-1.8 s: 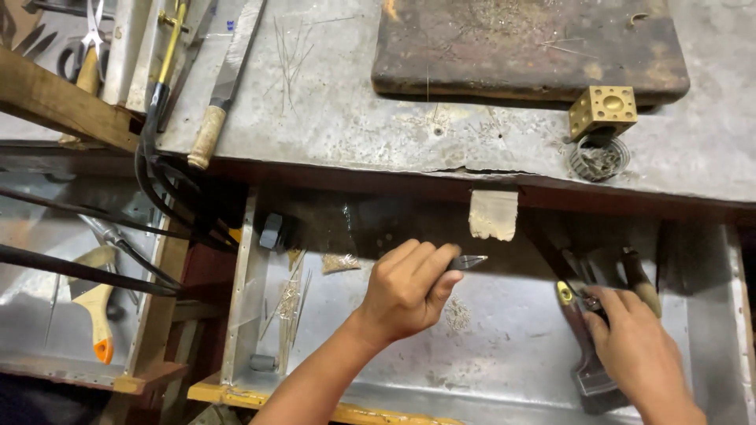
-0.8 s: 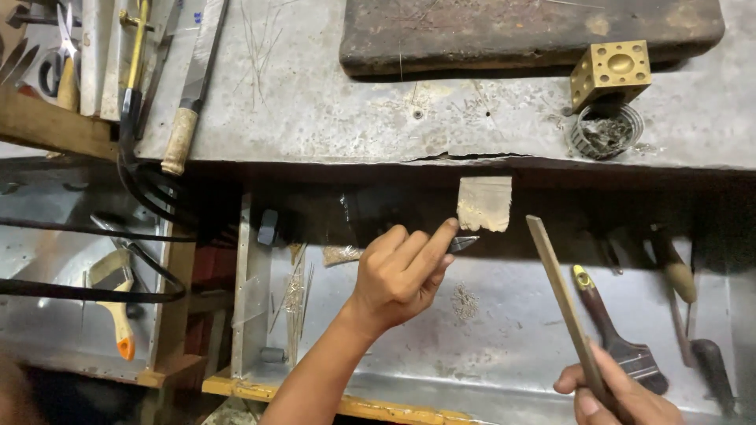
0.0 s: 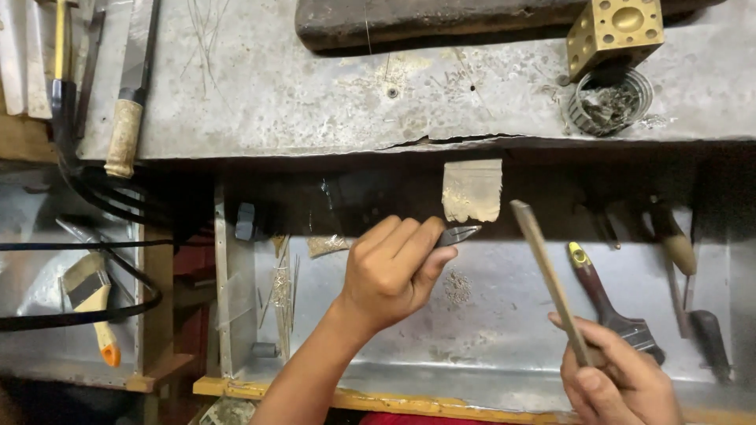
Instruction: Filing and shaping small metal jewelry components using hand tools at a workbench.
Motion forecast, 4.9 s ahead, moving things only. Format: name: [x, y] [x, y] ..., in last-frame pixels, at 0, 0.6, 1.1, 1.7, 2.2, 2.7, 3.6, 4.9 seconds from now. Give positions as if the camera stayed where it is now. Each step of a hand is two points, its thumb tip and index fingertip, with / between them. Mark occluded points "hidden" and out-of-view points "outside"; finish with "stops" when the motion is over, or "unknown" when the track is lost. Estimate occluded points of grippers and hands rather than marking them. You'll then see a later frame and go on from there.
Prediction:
short-nosed pliers with red and black handles: [451, 236] [481, 300] [487, 299] [489, 298] [454, 245] [452, 230] stops
long flat metal file with black handle: [555, 289] [567, 241] [592, 244] [585, 241] [564, 262] [540, 294] [531, 284] [525, 275]
tiny metal jewelry piece: [480, 227] [520, 292] [521, 293] [519, 293] [481, 234] hidden hidden hidden
left hand: [450, 254]/[443, 233] [472, 308]/[494, 284] [466, 303]/[502, 276] [467, 301]/[501, 279] [454, 260]/[450, 247] [458, 245]/[432, 223] [461, 243]/[428, 219] [458, 240]/[425, 219]
right hand: [575, 373]/[554, 325] [522, 296]/[506, 283] [523, 296]/[512, 285] [523, 296]/[511, 288] [564, 329]/[555, 265] [567, 344]/[559, 290] [560, 341]/[554, 291] [564, 331]/[552, 285]

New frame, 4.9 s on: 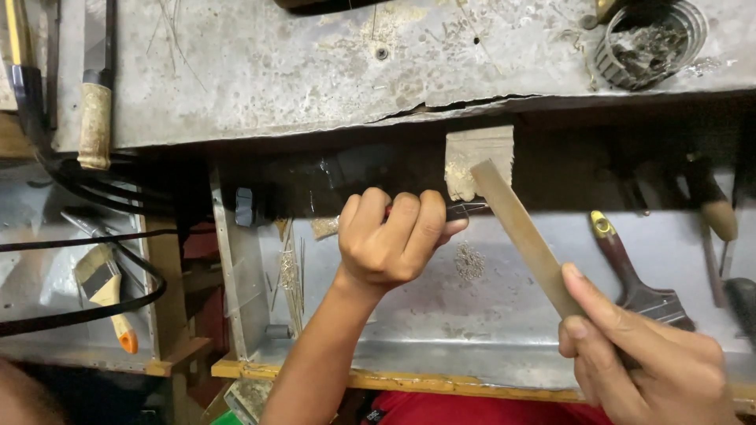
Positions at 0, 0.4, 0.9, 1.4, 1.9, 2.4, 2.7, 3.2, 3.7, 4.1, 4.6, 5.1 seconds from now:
long flat metal file with black handle: [541, 260] [530, 237] [531, 236] [559, 282] [550, 257] [564, 252] [564, 268] [566, 279] [573, 239] [533, 237] [568, 279] [559, 236]
left hand: [463, 225]/[427, 201] [462, 226]/[426, 202] [461, 228]/[426, 201] [460, 223]/[444, 187] [461, 225]/[432, 201] [459, 228]/[430, 202] [459, 227]/[430, 201] [462, 228]/[431, 203] stops
right hand: [584, 317]/[572, 267] [574, 296]/[561, 251] [578, 293]/[564, 250] [589, 350]/[570, 283] [591, 321]/[570, 259] [592, 320]/[595, 261] [589, 328]/[589, 277] [591, 334]/[594, 280] [609, 306]/[585, 248] [577, 298]/[561, 245] [616, 334]/[592, 278] [603, 307]/[581, 249]

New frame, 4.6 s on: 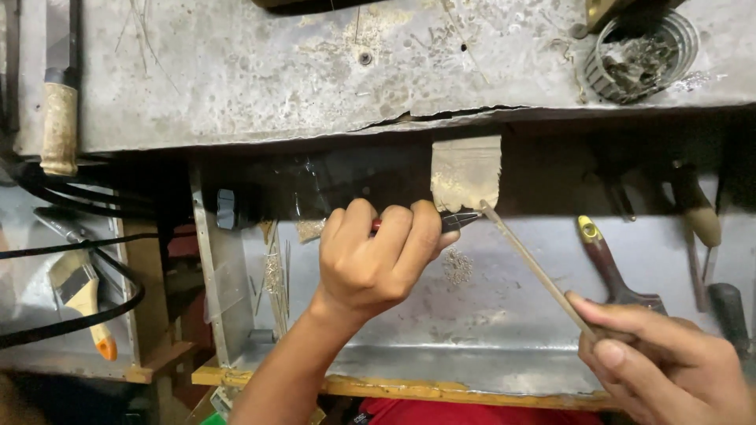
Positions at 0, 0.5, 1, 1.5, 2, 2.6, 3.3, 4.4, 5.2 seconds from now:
short-nosed pliers with red and black handles: [450, 221] [452, 223] [451, 224] [453, 224] [453, 224] [455, 224] [455, 225] [449, 234] [441, 270]
long flat metal file with black handle: [553, 289] [544, 247] [488, 225] [523, 263] [553, 289] [555, 278] [552, 270] [476, 230] [607, 256]
tiny metal jewelry piece: hidden [482, 215] hidden hidden hidden hidden hidden hidden [468, 264]
left hand: [454, 239]/[419, 215] [456, 243]/[418, 218] [459, 242]/[420, 214] [458, 243]/[419, 217] [458, 245]/[419, 217] [459, 243]/[421, 216] [462, 244]/[421, 216] [459, 240]/[420, 237] [441, 286]/[416, 256]
right hand: [600, 346]/[577, 289] [587, 321]/[566, 261] [538, 290]/[524, 240] [564, 318]/[549, 270] [595, 350]/[577, 293] [590, 329]/[568, 270] [592, 334]/[569, 271] [525, 298]/[511, 246] [616, 285]/[623, 252]

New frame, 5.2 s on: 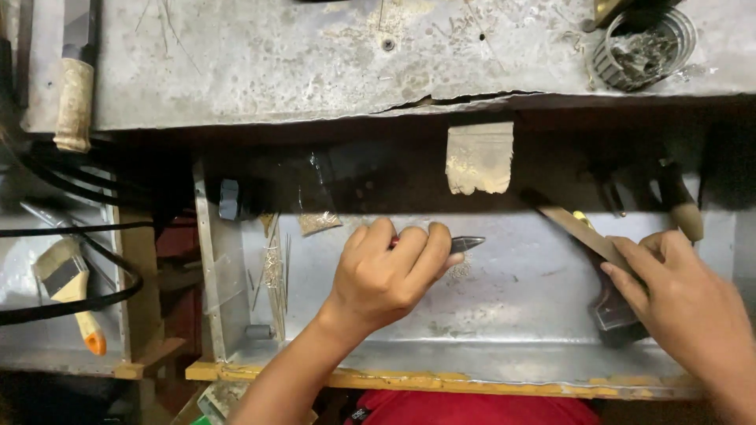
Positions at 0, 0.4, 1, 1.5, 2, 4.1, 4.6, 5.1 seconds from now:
short-nosed pliers with red and black handles: [458, 244] [388, 233] [366, 223] [462, 311] [454, 328] hidden hidden hidden
long flat metal file with black handle: [602, 246] [580, 253] [585, 274] [591, 296] stops
wide wooden tool drawer: hidden [460, 113] [469, 109] [465, 225] [458, 244] [454, 214] [474, 129] [459, 109]
left hand: [459, 258]/[432, 233] [375, 251]/[373, 243] [345, 243]/[361, 206] [437, 312]/[452, 309] [460, 342]/[448, 340] [248, 232]/[113, 164] [242, 144]/[99, 145] [479, 305]/[475, 222]
right hand: [612, 272]/[618, 242] [566, 263]/[567, 229] [641, 77]/[608, 79] [651, 260]/[604, 212] [457, 338]/[461, 325] unknown

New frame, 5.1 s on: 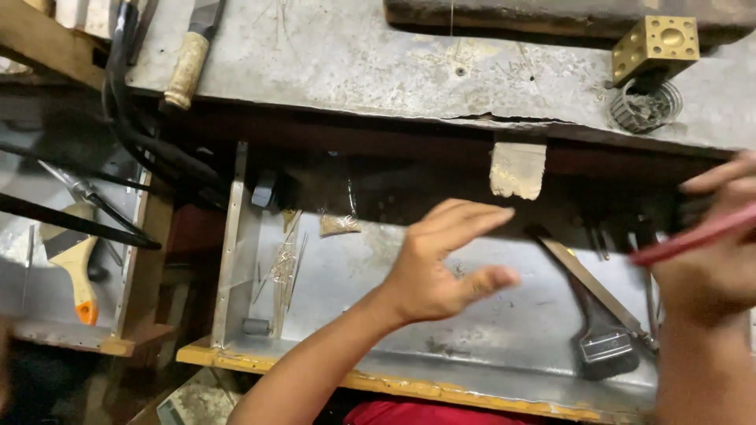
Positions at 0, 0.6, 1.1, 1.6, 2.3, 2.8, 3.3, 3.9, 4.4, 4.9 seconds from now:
needle-nose pliers with red and black handles: [699, 236] [390, 234] [407, 222] [475, 243] [445, 224] [432, 226] [440, 237] [486, 246] [489, 241] [483, 247]
left hand: [514, 281]/[510, 217] [419, 221]/[438, 210] [439, 235]/[425, 252] [470, 257]/[460, 271] [450, 232]/[438, 261] [444, 242]/[441, 222] [437, 227]/[470, 216] [461, 254]/[490, 228] [467, 244]/[493, 224] [465, 260]/[490, 233]
right hand: [752, 184]/[704, 214] [534, 215]/[524, 233] [595, 167]/[587, 181] [497, 233]/[486, 223] [484, 219]/[468, 226] [429, 259]/[433, 255] [515, 220]/[510, 213] [523, 232]/[519, 225] [514, 236]/[526, 228] [505, 235]/[500, 233]

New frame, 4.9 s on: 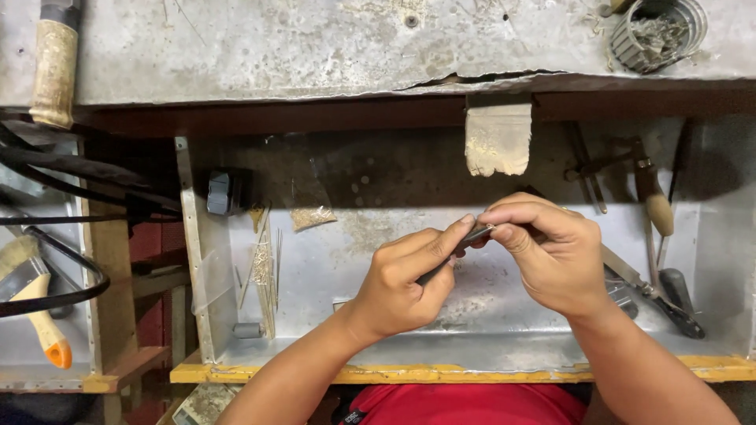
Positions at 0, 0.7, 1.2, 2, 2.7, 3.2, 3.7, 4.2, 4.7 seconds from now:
long flat metal file with black handle: [619, 267] [619, 267] [592, 235] [586, 255] [545, 239] [538, 240] [555, 246] [545, 252] [544, 232]
needle-nose pliers with red and black handles: [465, 240] [469, 239] [482, 233] [501, 184] [494, 189] stops
tiny metal jewelry piece: [490, 227] [502, 225] [512, 223] hidden hidden hidden hidden hidden hidden
left hand: [447, 256]/[471, 224] [446, 249]/[474, 220] [472, 260]/[467, 207] [480, 181]/[495, 160] [473, 173]/[470, 171] [476, 197]/[469, 166] [480, 201]/[465, 172] [481, 197]/[467, 169] [469, 177]/[470, 173]
right hand: [490, 223]/[483, 220] [490, 221]/[483, 225] [581, 250]/[588, 221] [610, 315]/[615, 265] [567, 291]/[568, 251] [559, 295]/[564, 258] [587, 324]/[577, 265] [592, 312]/[564, 257] [575, 288]/[572, 244]

